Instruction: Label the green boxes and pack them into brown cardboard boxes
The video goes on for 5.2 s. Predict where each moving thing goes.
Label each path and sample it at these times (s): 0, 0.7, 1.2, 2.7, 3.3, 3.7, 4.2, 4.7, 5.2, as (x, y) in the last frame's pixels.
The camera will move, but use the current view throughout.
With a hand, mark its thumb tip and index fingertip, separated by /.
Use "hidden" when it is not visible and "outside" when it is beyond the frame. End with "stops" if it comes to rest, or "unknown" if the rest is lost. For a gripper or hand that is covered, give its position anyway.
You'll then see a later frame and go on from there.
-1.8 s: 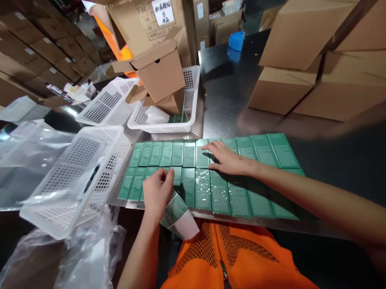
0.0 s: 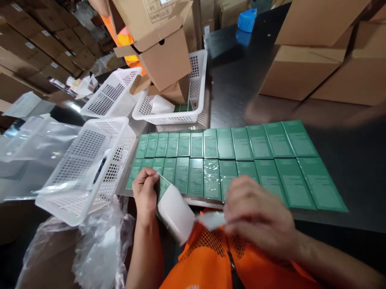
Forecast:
sheet of green labels: (174, 209) (190, 246) (192, 248) (185, 197) (185, 197) (189, 198) (187, 193) (193, 198) (193, 193)
green label sticker: (212, 219) (211, 178) (211, 183) (196, 171) stops
left hand: (157, 172)/(157, 180) (205, 187)/(201, 188) (207, 191)/(200, 202) (149, 182)/(155, 184) (155, 176)/(161, 178) (154, 177)/(161, 179) (153, 174)/(162, 177) (189, 195)/(185, 195) (190, 188)/(187, 189)
right hand: (220, 217)/(223, 218) (213, 168)/(215, 170) (212, 169)/(213, 172) (190, 192)/(187, 182) (193, 191)/(192, 183) (195, 191)/(194, 175) (188, 199)/(187, 177) (197, 195)/(199, 180) (195, 188)/(195, 175)

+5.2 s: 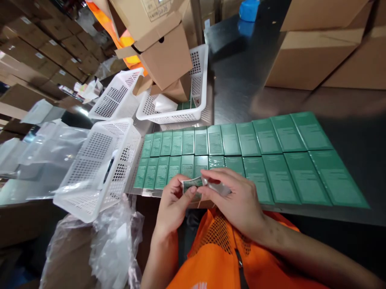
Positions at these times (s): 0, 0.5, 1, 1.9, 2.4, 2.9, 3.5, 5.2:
sheet of green labels: (199, 191) (200, 191) (197, 192) (217, 194) (219, 187) (216, 192) (198, 187) (193, 222)
green label sticker: hidden hidden (196, 233) (230, 145) (229, 147) (229, 147) (231, 143) (231, 143)
left hand: (196, 186)/(192, 187) (197, 188)/(194, 179) (182, 176)/(176, 177) (228, 151)/(224, 159) (227, 150)/(224, 158) (226, 156)/(221, 162) (169, 137)/(173, 149) (209, 163)/(207, 177)
right hand: (200, 186)/(200, 173) (206, 182)/(202, 182) (214, 234)/(217, 241) (233, 131)/(237, 133) (230, 132)/(233, 134) (227, 133)/(237, 111) (211, 211)/(217, 167) (303, 174)/(302, 176)

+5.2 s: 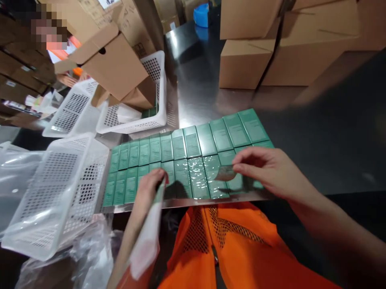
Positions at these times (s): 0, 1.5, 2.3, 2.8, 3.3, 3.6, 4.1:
sheet of green labels: (149, 231) (183, 259) (156, 244) (172, 206) (170, 196) (173, 215) (184, 200)
green label sticker: (226, 173) (200, 183) stops
green label sticker: hidden hidden hidden (175, 183) (169, 247) (211, 144) (206, 138)
left hand: (165, 169)/(166, 183) (199, 193)/(192, 205) (153, 176)/(152, 193) (139, 166)/(147, 167) (142, 152)/(149, 167) (183, 153)/(187, 154) (202, 148)/(199, 155)
right hand: (230, 168)/(234, 169) (199, 169)/(200, 172) (194, 202)/(192, 182) (179, 184)/(180, 170) (197, 260)/(196, 266) (218, 136)/(221, 138) (208, 127)/(210, 128)

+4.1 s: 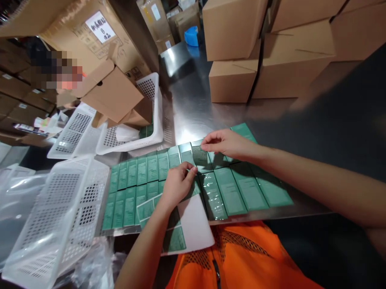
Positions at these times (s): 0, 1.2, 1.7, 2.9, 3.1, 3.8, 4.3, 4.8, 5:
sheet of green labels: (180, 225) (187, 219) (181, 232) (177, 210) (139, 262) (190, 286) (197, 287) outside outside
green label sticker: hidden hidden hidden (165, 261) (214, 238) (213, 203) stops
left hand: (196, 167)/(194, 173) (200, 167)/(198, 176) (182, 168)/(182, 180) (164, 192)/(163, 181) (162, 198)/(165, 195) (213, 216)/(209, 234) (212, 210)/(210, 231) (211, 211)/(209, 232) (208, 215)/(205, 237)
right hand: (200, 148)/(202, 149) (199, 147)/(202, 149) (196, 151)/(200, 131) (188, 270)/(186, 282) (225, 227)/(226, 236) (209, 185)/(211, 187) (211, 185)/(213, 188) (211, 185)/(213, 183) (208, 184)/(212, 172)

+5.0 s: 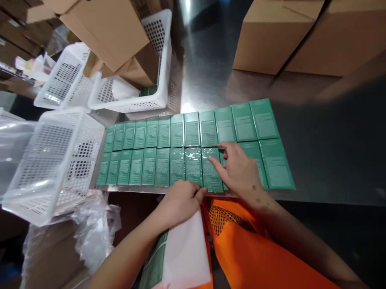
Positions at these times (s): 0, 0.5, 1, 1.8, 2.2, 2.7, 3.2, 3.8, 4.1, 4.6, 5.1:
sheet of green labels: (180, 253) (157, 197) (169, 177) (173, 177) (186, 182) (204, 184) (182, 225) (204, 243) (205, 240) (203, 241) (197, 207)
green label sticker: hidden hidden hidden (197, 175) (208, 173) (220, 176) (247, 177) (228, 172) stops
left hand: (205, 186)/(199, 204) (128, 146)/(135, 148) (139, 127)/(135, 127) (151, 173)/(127, 142) (161, 165)/(154, 152) (181, 151)/(175, 154) (208, 158)/(212, 168) (230, 183)/(219, 195) (229, 183)/(220, 195) (226, 183)/(220, 195) (195, 149)/(192, 155)
right hand: (210, 158)/(217, 146) (205, 198)/(204, 169) (176, 195)/(188, 160) (203, 172)/(199, 158) (218, 169)/(215, 164) (242, 170)/(240, 172) (273, 163)/(268, 162) (234, 156)/(235, 159) (233, 156)/(233, 158) (233, 157)/(232, 159) (225, 179)/(225, 155)

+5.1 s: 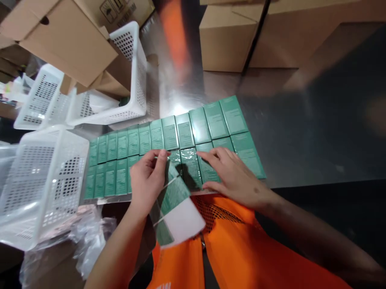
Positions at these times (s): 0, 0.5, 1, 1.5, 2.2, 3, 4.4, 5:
sheet of green labels: (174, 207) (182, 181) (171, 195) (186, 186) (190, 183) (181, 175) (193, 214) hidden
green label sticker: hidden (179, 170) (213, 146) (200, 127) (201, 129) stops
left hand: (167, 152)/(168, 158) (153, 141)/(154, 136) (180, 137)/(184, 141) (196, 137)/(194, 147) (198, 139)/(197, 147) (156, 128)/(162, 131) (232, 189)/(230, 159) unknown
right hand: (202, 177)/(199, 153) (194, 173)/(191, 175) (217, 130)/(222, 132) (198, 115)/(203, 117) (198, 120)/(201, 114) (197, 144)/(197, 126) (265, 123)/(260, 110) (248, 141)/(250, 139)

